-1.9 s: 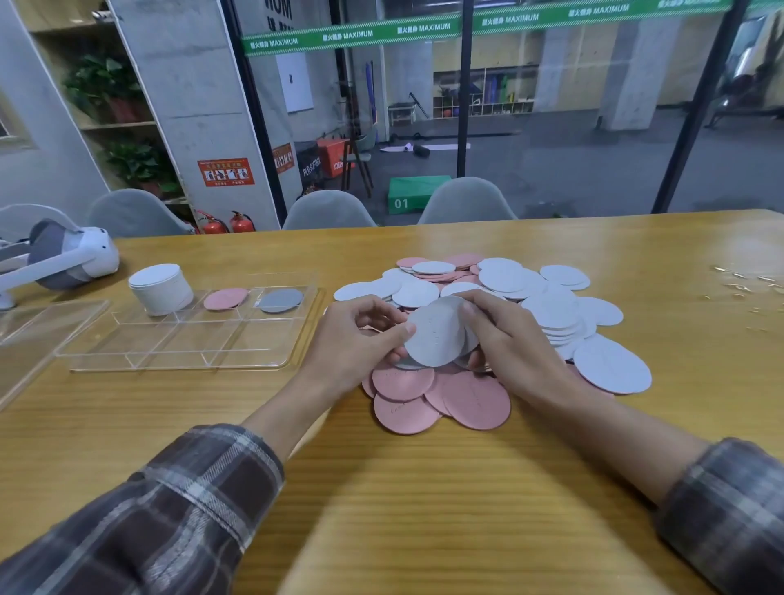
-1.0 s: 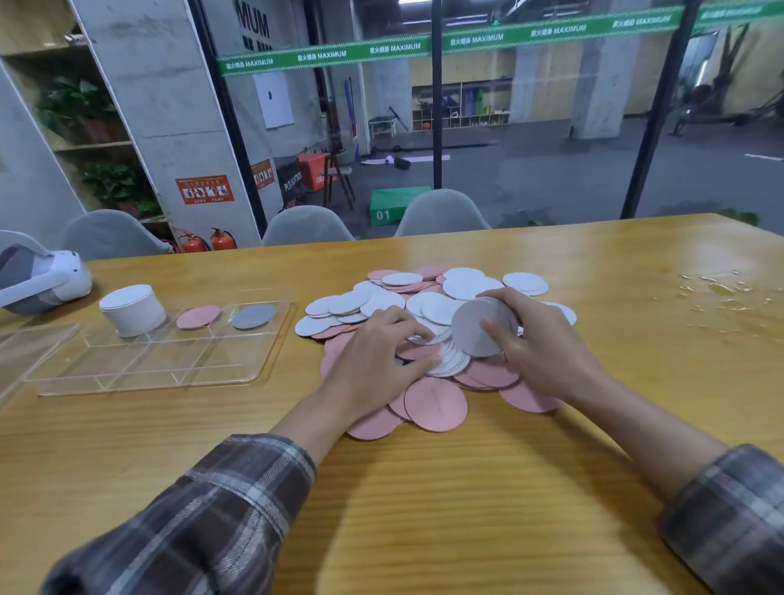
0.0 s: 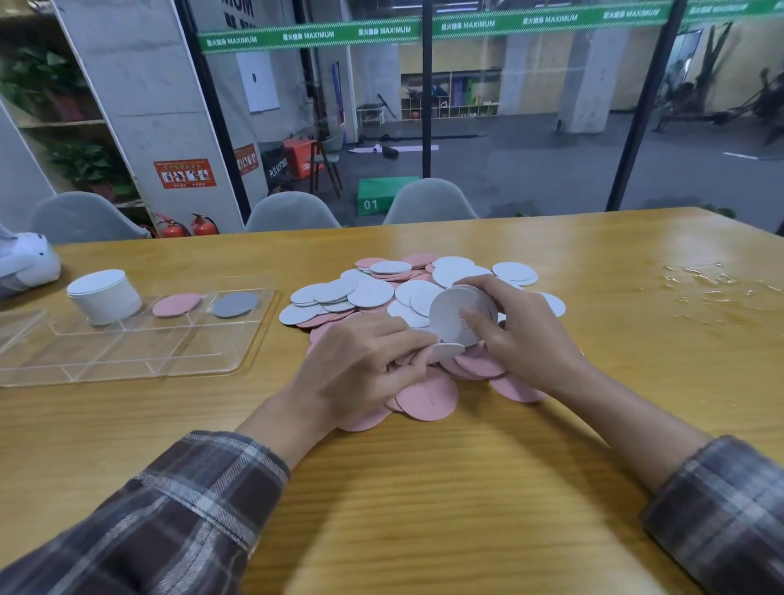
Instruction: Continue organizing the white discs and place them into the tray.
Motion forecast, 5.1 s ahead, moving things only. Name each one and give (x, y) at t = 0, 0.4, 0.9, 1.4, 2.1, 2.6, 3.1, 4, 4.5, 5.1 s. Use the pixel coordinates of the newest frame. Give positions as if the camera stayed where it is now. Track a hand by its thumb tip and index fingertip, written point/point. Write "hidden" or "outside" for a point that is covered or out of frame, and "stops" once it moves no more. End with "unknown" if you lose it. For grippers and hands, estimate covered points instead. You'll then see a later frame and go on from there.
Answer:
stack of white discs: (462, 315) (457, 313) (457, 320) (451, 323) (457, 323) (456, 321) (455, 324) (451, 325) stops
white disc: (440, 352) (448, 360) (434, 339) (442, 328) hidden hidden hidden hidden hidden hidden
white disc: hidden hidden hidden (422, 370) (417, 354) (431, 343) (452, 325) hidden hidden hidden
white disc: hidden hidden hidden hidden (435, 396) (435, 396) (438, 407) (436, 350) (449, 331) hidden
white disc: hidden hidden hidden hidden hidden hidden hidden (449, 402) (450, 401) (432, 376)
left hand: (426, 341)/(427, 339) (425, 339)/(434, 340) (409, 325)/(412, 333) (420, 334)/(408, 344) (426, 353)/(420, 356) (410, 332)/(412, 323) (448, 379)/(427, 363) (415, 338)/(403, 337) (452, 395)/(434, 370) (423, 358)/(418, 347)
right hand: (469, 309)/(456, 289) (466, 304)/(450, 292) (467, 306)/(444, 299) (444, 322)/(446, 302) (458, 315)/(453, 296) (458, 308)/(441, 295) (455, 318)/(445, 295) (456, 309)/(434, 307) (453, 320)/(445, 297) (457, 317)/(437, 304)

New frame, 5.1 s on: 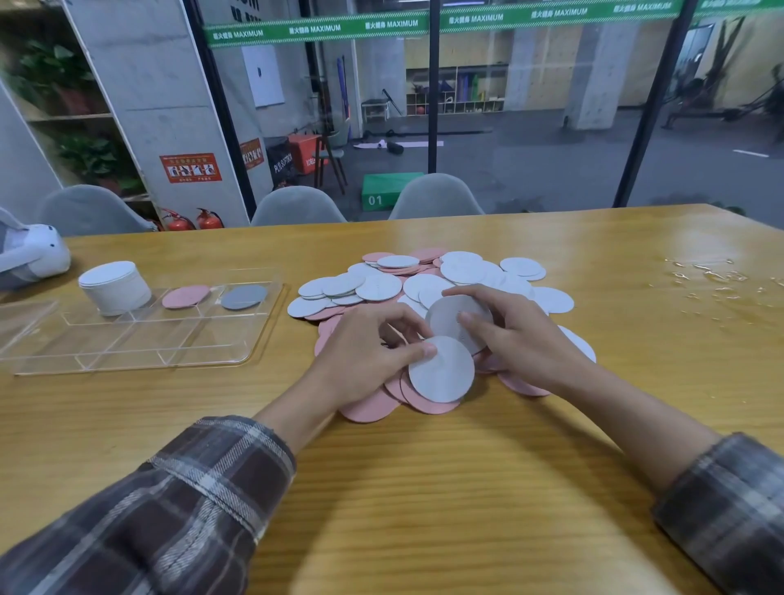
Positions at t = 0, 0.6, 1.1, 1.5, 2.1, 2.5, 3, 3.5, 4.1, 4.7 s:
white disc: (441, 369) (449, 333) (468, 319) (470, 317) hidden hidden hidden hidden hidden hidden
white disc: hidden hidden hidden hidden (433, 352) (440, 339) (461, 323) (462, 322) hidden hidden
white disc: hidden hidden hidden hidden hidden (421, 372) (424, 371) (424, 371) (436, 340) (455, 325)
left hand: (432, 351)/(428, 340) (427, 336)/(414, 333) (435, 353)/(430, 347) (431, 337)/(426, 343) (422, 319)/(423, 323) (424, 318)/(419, 316) (429, 371)/(415, 352) (431, 349)/(426, 349) (417, 330)/(414, 325) (445, 394)/(429, 369)
right hand: (466, 310)/(447, 298) (452, 332)/(440, 303) (468, 316)/(459, 288) (470, 315)/(460, 285) (466, 310)/(454, 283) (469, 301)/(446, 294) (461, 319)/(455, 291) (462, 317)/(455, 289) (464, 310)/(443, 290) (459, 320)/(450, 285)

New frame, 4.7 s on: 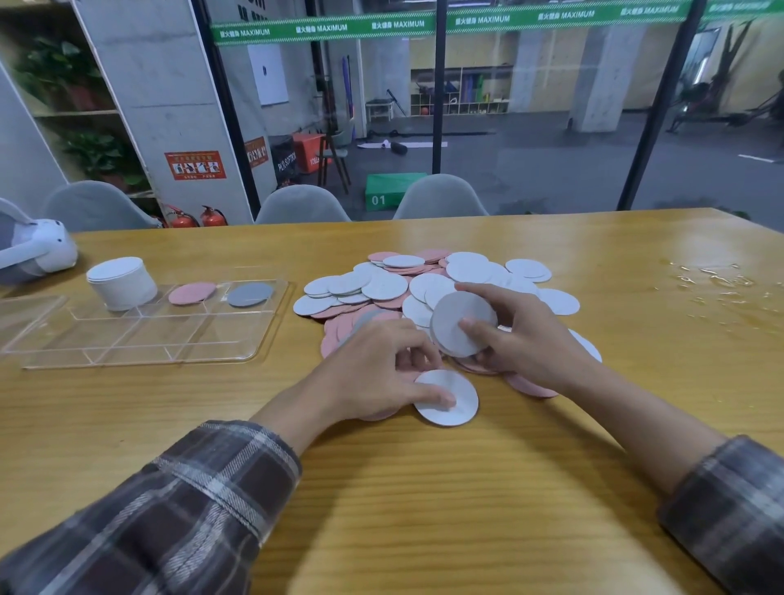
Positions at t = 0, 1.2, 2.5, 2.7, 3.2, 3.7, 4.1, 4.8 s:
stack of white discs: (463, 324) (468, 327) (489, 321) (488, 320) (478, 328) stops
white disc: (446, 397) (465, 328) hidden hidden hidden hidden hidden hidden
white disc: hidden hidden (433, 348) (428, 346) (451, 336) (473, 327) hidden hidden
white disc: hidden hidden (436, 370) (436, 370) (436, 370) (430, 368) (434, 362) (474, 325)
left hand: (451, 394)/(435, 369) (434, 323)/(419, 325) (434, 354)/(427, 322) (414, 334)/(427, 311) (428, 326)/(423, 314) (448, 365)/(425, 343) (429, 344)/(429, 332) (449, 321)/(435, 329)
right hand: (465, 320)/(457, 285) (466, 326)/(460, 288) (495, 314)/(483, 279) (494, 312)/(482, 278) (485, 307)/(461, 289) (476, 323)/(472, 285) (482, 316)/(471, 279) (478, 325)/(470, 284)

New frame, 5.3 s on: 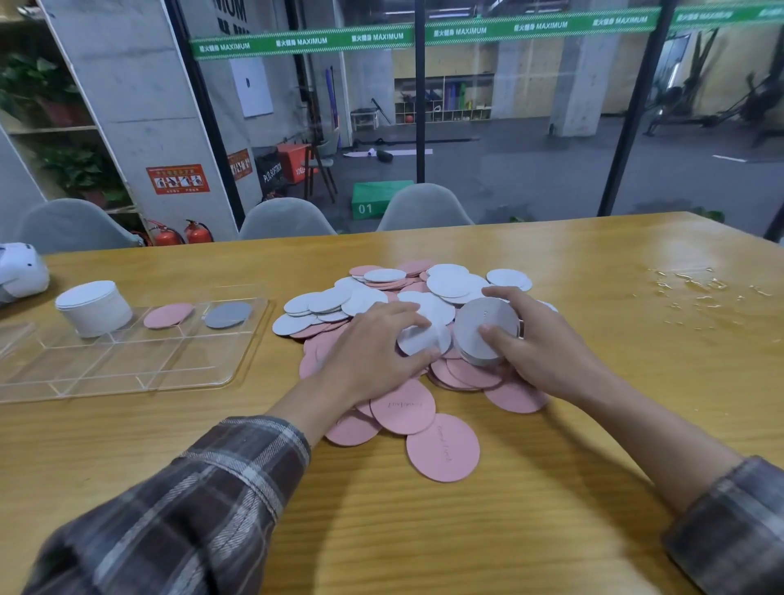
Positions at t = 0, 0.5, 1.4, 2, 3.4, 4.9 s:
stack of white discs: (486, 330) (484, 327) (472, 333) (480, 330) (516, 319) (557, 315)
white disc: (424, 337) (429, 358) (471, 332) hidden hidden hidden
white disc: hidden hidden (410, 338) (417, 337) (515, 318) hidden
left hand: (438, 350)/(426, 325) (415, 343)/(422, 320) (422, 342)/(414, 328) (420, 350)/(413, 308) (478, 348)/(463, 326) (533, 382)/(531, 341)
right hand: (486, 324)/(483, 289) (486, 321)/(473, 289) (472, 332)/(462, 293) (482, 324)/(470, 290) (521, 315)/(512, 279) (564, 309)/(553, 274)

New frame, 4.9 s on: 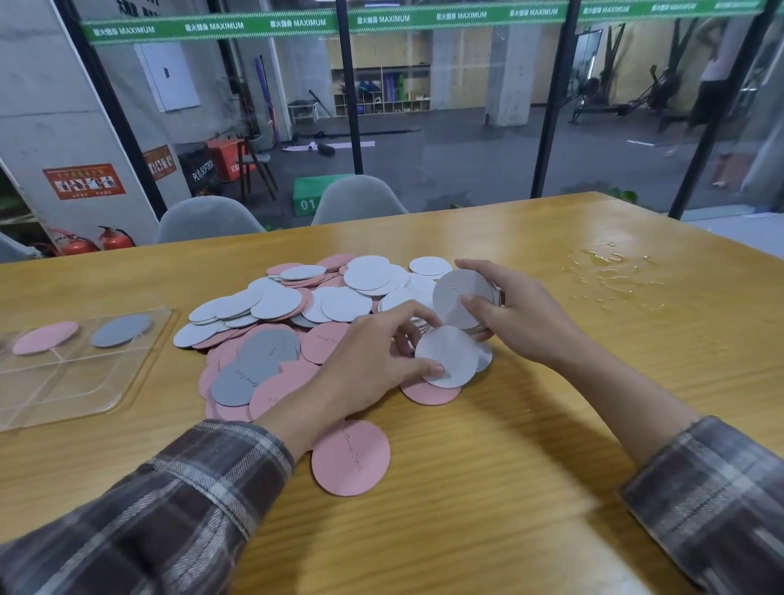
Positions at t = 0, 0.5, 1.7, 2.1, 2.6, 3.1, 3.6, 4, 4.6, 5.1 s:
stack of white discs: (464, 299) (462, 306) (470, 300) (459, 305) (456, 309) (465, 302) (469, 299) (464, 302) (450, 312) (452, 312)
white disc: (446, 356) (444, 311) (469, 300) hidden hidden hidden hidden hidden hidden hidden
white disc: hidden (463, 352) (454, 335) (441, 322) (446, 316) (460, 305) hidden hidden hidden hidden
white disc: hidden hidden hidden hidden hidden (407, 310) (414, 330) (421, 339) (436, 320) (443, 317)
left hand: (442, 368)/(438, 328) (427, 321)/(422, 289) (443, 323)/(440, 327) (414, 314)/(420, 309) (422, 315)/(415, 310) (424, 328)/(412, 301) (416, 340)/(415, 320) (408, 325)/(411, 289) (420, 311)/(410, 289) (411, 306)/(408, 291)
right hand: (470, 292)/(458, 258) (468, 287)/(445, 272) (475, 292)/(459, 262) (471, 290)/(440, 270) (447, 312)/(440, 267) (464, 300)/(461, 260) (470, 296)/(460, 263) (469, 294)/(450, 277) (454, 299)/(430, 287) (452, 316)/(438, 283)

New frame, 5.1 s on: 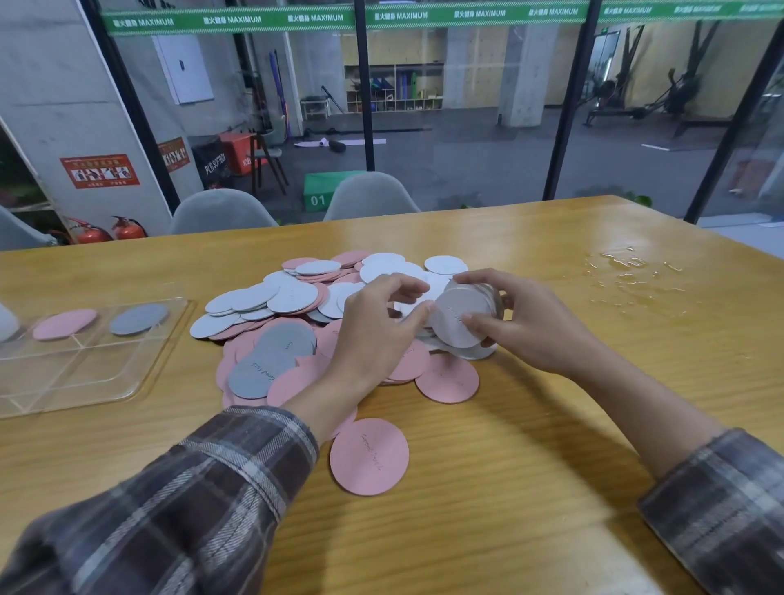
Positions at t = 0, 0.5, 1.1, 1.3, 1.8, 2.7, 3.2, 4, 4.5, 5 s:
stack of white discs: (470, 312) (486, 305) (474, 308) (468, 313) (463, 313) (479, 305) (473, 305) (470, 308) (483, 306) (479, 308)
white disc: (462, 317) (481, 309) hidden hidden hidden hidden hidden hidden hidden hidden
white disc: hidden (428, 329) (438, 335) (442, 331) (456, 322) hidden hidden hidden hidden hidden
white disc: hidden hidden hidden hidden hidden (425, 326) (449, 327) (466, 317) (479, 312) (476, 310)
left hand: (429, 304)/(427, 289) (431, 329)/(426, 332) (428, 315)/(433, 294) (431, 312)/(429, 293) (428, 302)/(426, 293) (412, 316)/(417, 304) (431, 321)/(422, 309) (420, 315)/(423, 308) (422, 326)/(413, 334) (431, 331)/(417, 301)
right hand: (471, 316)/(457, 282) (491, 308)/(480, 277) (478, 311)/(467, 282) (470, 312)/(455, 287) (460, 318)/(451, 288) (488, 302)/(476, 266) (481, 304)/(460, 271) (472, 318)/(464, 264) (486, 312)/(480, 261) (481, 308)/(471, 268)

